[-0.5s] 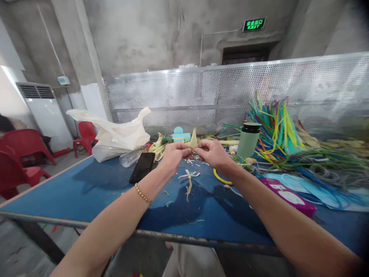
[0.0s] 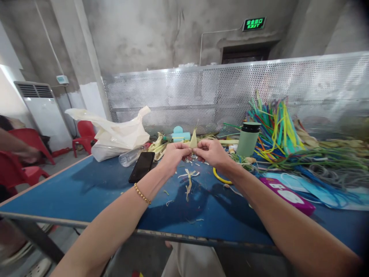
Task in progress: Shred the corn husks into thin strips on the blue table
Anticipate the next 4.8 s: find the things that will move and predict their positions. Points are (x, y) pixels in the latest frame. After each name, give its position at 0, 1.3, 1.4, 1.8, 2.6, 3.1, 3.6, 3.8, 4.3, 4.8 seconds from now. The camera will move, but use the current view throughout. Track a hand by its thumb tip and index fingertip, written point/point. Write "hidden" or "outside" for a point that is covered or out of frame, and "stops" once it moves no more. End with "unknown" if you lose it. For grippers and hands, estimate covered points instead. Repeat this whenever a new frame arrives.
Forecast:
pale corn husk piece: (193, 142) (188, 147) (189, 147) (186, 146) (171, 138) (173, 136) (172, 136) (173, 136) (173, 136) (177, 136)
scissors with yellow and red handles: (220, 174) (220, 174) (224, 171) (224, 166) (207, 154) (198, 156) stops
left hand: (193, 151)/(191, 152) (191, 149)/(187, 150) (191, 150)/(188, 151) (187, 148)/(185, 149) (174, 139)/(170, 141) stops
right hand: (189, 149)/(198, 154) (218, 165)/(222, 163) (219, 169)/(222, 165) (221, 168)/(224, 168) (199, 154)/(201, 155) (190, 159)/(193, 154) (188, 158)/(193, 155) stops

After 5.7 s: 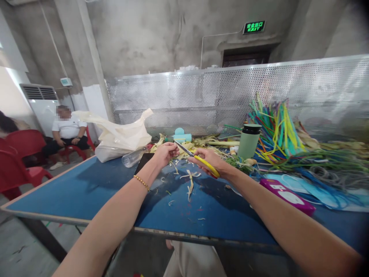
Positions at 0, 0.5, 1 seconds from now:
pale corn husk piece: (179, 148) (185, 148) (190, 148)
scissors with yellow and red handles: (197, 158) (216, 165) (217, 172)
left hand: (179, 146)/(176, 146) (184, 146)/(181, 146) (193, 149)/(190, 149)
right hand: (187, 158)/(193, 159) (215, 165)/(217, 163) (191, 151)/(191, 154)

